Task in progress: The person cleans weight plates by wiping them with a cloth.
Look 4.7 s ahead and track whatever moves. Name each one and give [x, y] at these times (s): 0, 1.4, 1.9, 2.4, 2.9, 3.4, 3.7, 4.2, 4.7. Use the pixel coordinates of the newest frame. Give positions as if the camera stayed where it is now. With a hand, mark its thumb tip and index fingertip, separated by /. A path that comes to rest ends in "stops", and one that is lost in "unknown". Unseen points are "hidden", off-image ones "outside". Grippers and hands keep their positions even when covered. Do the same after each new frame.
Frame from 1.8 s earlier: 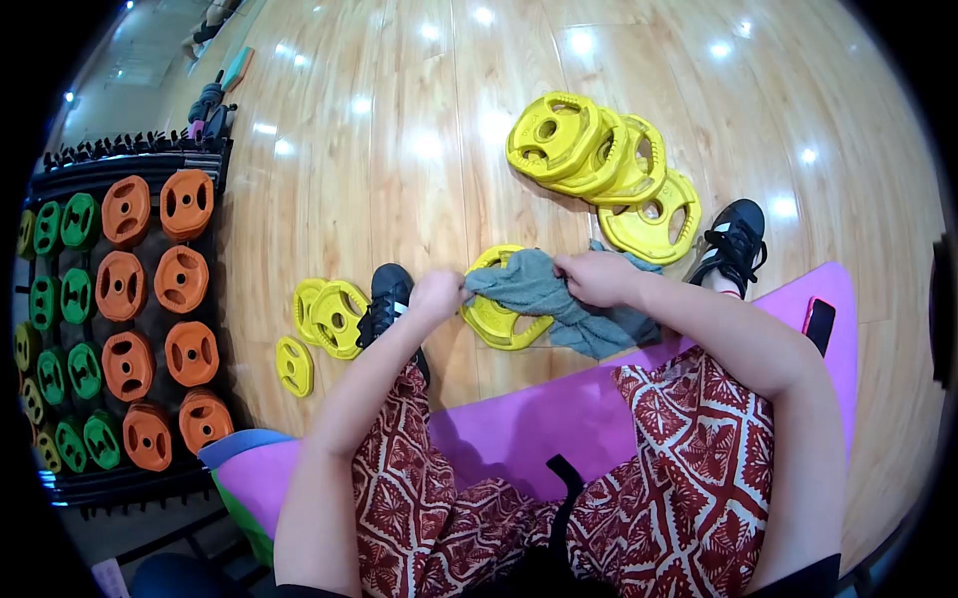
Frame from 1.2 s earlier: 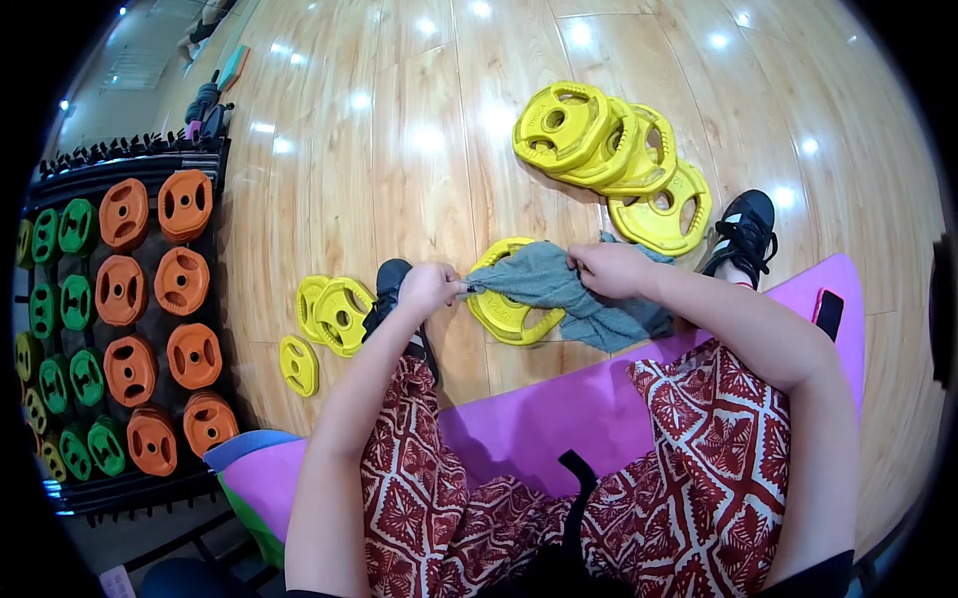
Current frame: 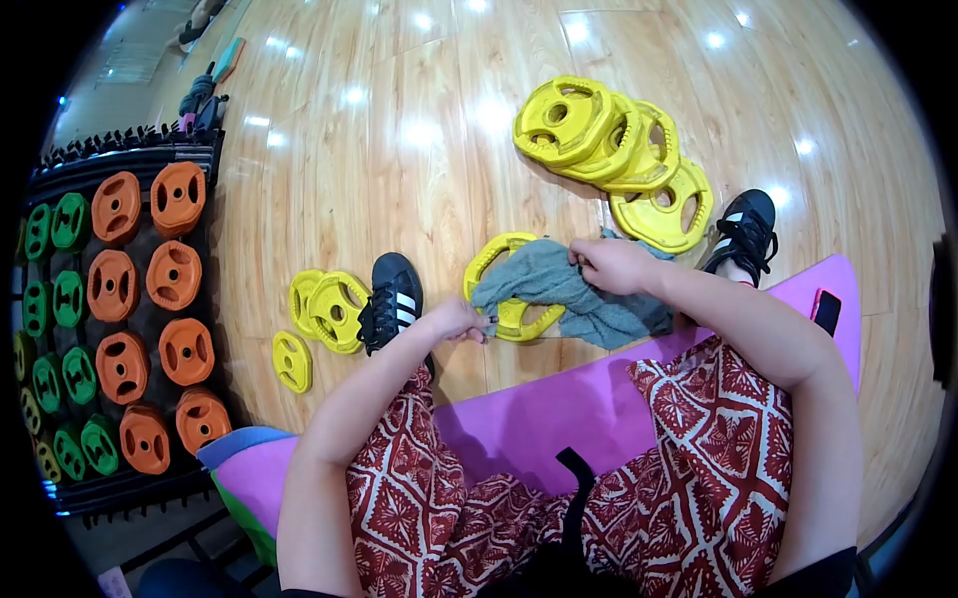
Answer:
left hand: [497, 322]/[485, 335] [490, 317]/[482, 333] [471, 275]/[465, 290] [488, 310]/[487, 325] [504, 326]/[492, 332] [518, 332]/[501, 346] [504, 330]/[490, 339] [494, 328]/[483, 337] [488, 327]/[478, 334]

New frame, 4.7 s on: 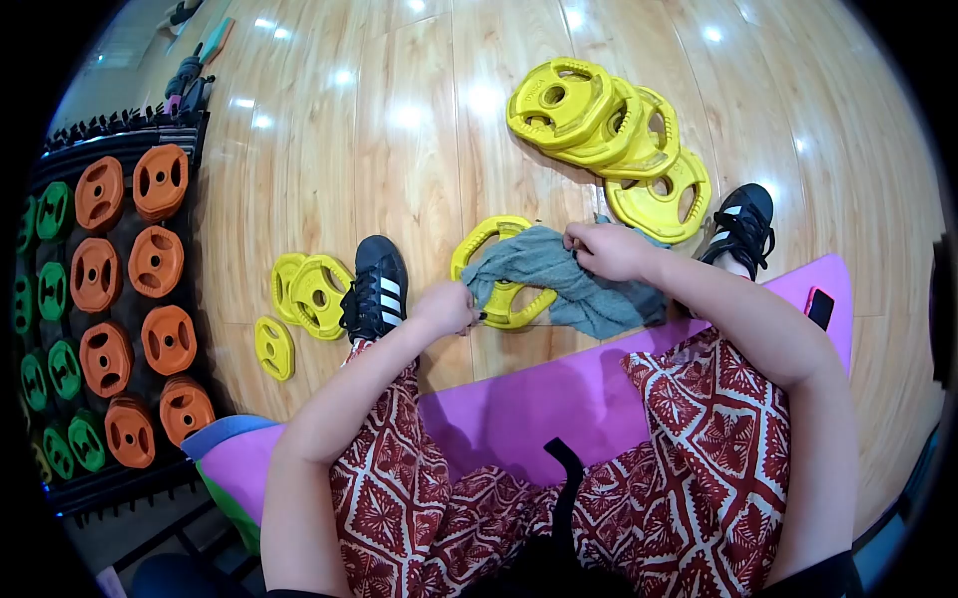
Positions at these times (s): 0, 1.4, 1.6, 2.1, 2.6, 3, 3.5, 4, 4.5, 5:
left hand: [475, 315]/[464, 322] [479, 319]/[471, 329] [486, 319]/[476, 328] [477, 320]/[474, 332] [481, 316]/[474, 328] [498, 321]/[490, 331] [499, 321]/[493, 330] [502, 329]/[496, 340] [487, 319]/[483, 329] [488, 318]/[482, 329]

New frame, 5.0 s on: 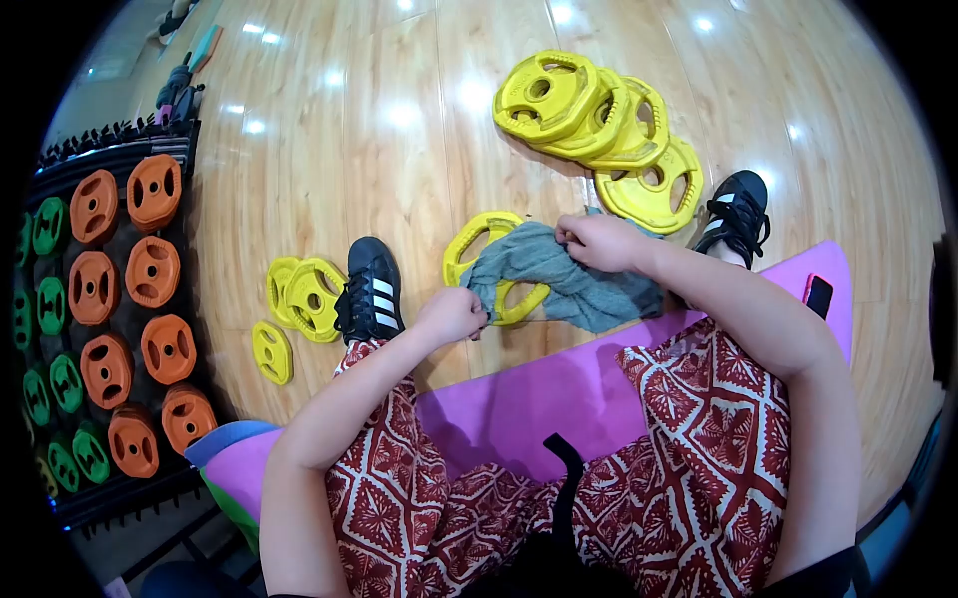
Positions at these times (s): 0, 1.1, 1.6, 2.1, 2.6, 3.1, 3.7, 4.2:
grey-green cloth: [561, 271] [581, 257] [581, 253] [577, 252] [580, 252] [581, 250] [561, 259] [590, 232]
yellow weight plate: [495, 268] [495, 268] [488, 251] [485, 248] [478, 228] [476, 241] stops
left hand: [481, 315]/[475, 327] [499, 328]/[489, 313] [472, 309]/[471, 283] [463, 307]/[475, 288] [464, 287]/[446, 271] [483, 285]/[464, 281] [521, 312]/[511, 304] [510, 250]/[494, 260]
right hand: [570, 248]/[566, 238] [598, 209]/[602, 192] [598, 212]/[601, 195] [597, 211]/[599, 195] [595, 214]/[594, 191] [598, 212]/[601, 196] [582, 242]/[552, 211] [560, 260]/[561, 244]

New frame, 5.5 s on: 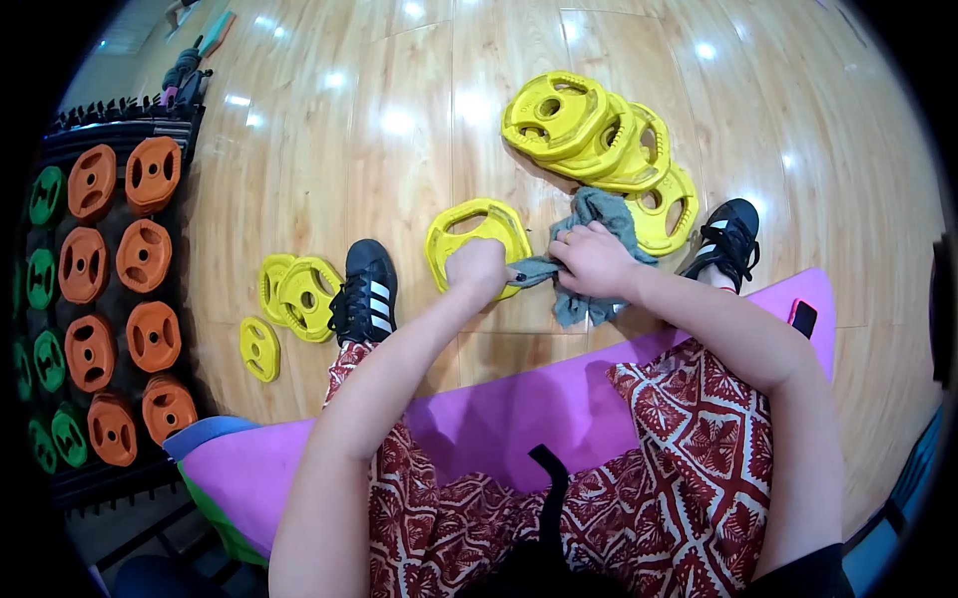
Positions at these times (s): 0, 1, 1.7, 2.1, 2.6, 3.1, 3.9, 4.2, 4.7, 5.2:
left hand: [513, 278]/[492, 271] [515, 278]/[495, 265] [524, 250]/[502, 258] [518, 277]/[492, 270] [519, 251]/[490, 248] [517, 288]/[490, 277] [515, 282]/[495, 275] [518, 280]/[496, 276] [517, 286]/[493, 288] [488, 303]/[470, 310]
right hand: [566, 276]/[563, 259] [566, 274]/[561, 258] [565, 271]/[562, 256] [566, 273]/[563, 259] [565, 271]/[562, 256] [567, 278]/[561, 259] [566, 276]/[563, 259] [568, 275]/[562, 259] [568, 278]/[562, 262] [550, 304]/[540, 291]

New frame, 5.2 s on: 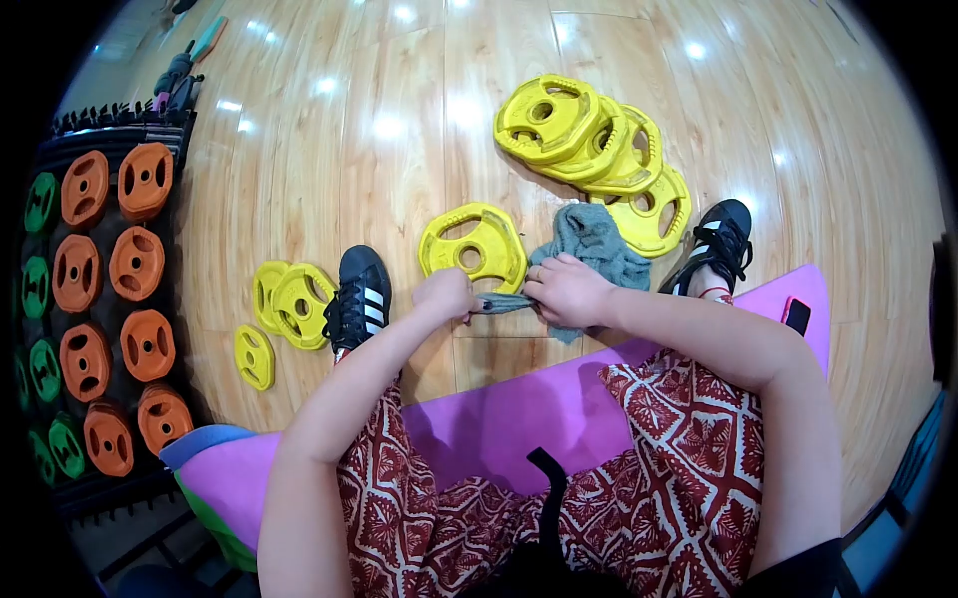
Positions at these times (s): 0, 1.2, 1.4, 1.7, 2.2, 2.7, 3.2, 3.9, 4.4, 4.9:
grey-green cloth: [585, 257] [585, 254] [586, 256] [578, 262] [565, 262] [583, 252] [572, 256] [575, 256] [582, 252] [567, 253]
left hand: [482, 308]/[464, 315] [488, 301]/[467, 276] [488, 301]/[470, 280] [465, 310]/[447, 310] [467, 310]/[447, 303] [521, 297]/[501, 292] [480, 302]/[463, 283] [476, 304]/[458, 291] [507, 304]/[496, 293] [467, 294]/[445, 283]
right hand: [544, 308]/[534, 295] [550, 303]/[538, 289] [552, 309]/[528, 283] [527, 331]/[492, 302] [534, 348]/[491, 297] [560, 311]/[526, 285] [550, 327]/[516, 294] [550, 321]/[511, 289] [554, 315]/[519, 287] [543, 310]/[518, 287]

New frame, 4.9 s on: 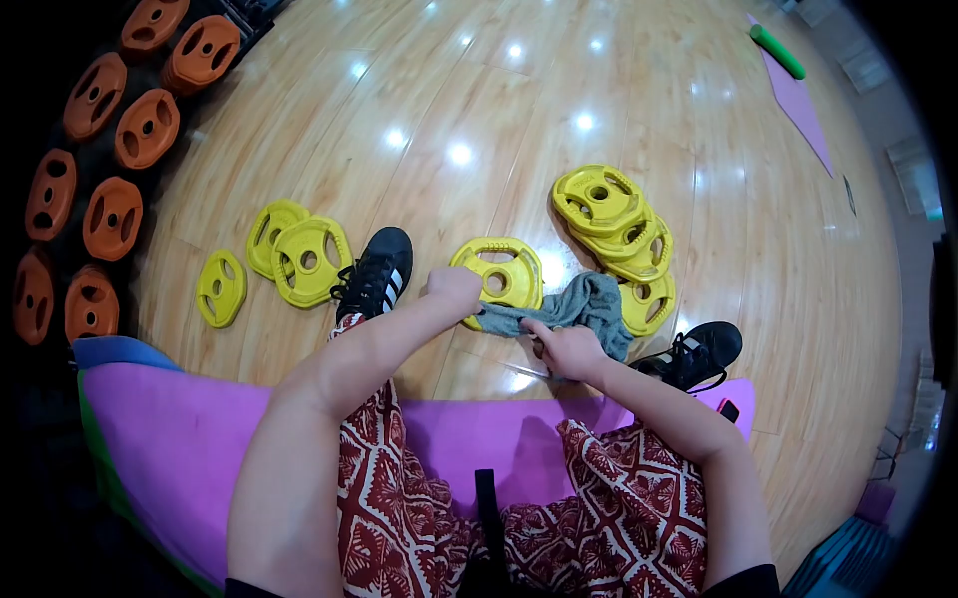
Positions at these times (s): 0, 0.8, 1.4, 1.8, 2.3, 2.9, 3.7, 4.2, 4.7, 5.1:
grey-green cloth: [579, 309] [592, 303] [594, 308] [593, 309] [599, 308] [597, 311] [609, 326] [576, 320] [575, 328] [556, 330]
yellow weight plate: [495, 281] [494, 280] [513, 292] [505, 286] [512, 285] [510, 284] [505, 285] [500, 283] [490, 278] [508, 288]
left hand: [481, 313]/[463, 296] [494, 324]/[494, 322] [520, 304]/[501, 307] [517, 292]/[496, 303] [512, 309]/[508, 303] [506, 301]/[509, 299] [496, 299]/[501, 296] [495, 297]/[490, 302] [486, 285]/[485, 289] [512, 300]/[512, 291]
right hand: [543, 349]/[528, 323] [565, 334]/[577, 316] [561, 336]/[570, 321] [545, 315]/[548, 297] [513, 295]/[515, 281] [528, 308]/[507, 277] [530, 323]/[505, 270] [545, 283]/[540, 222] [515, 272]/[500, 246] [511, 274]/[506, 256]

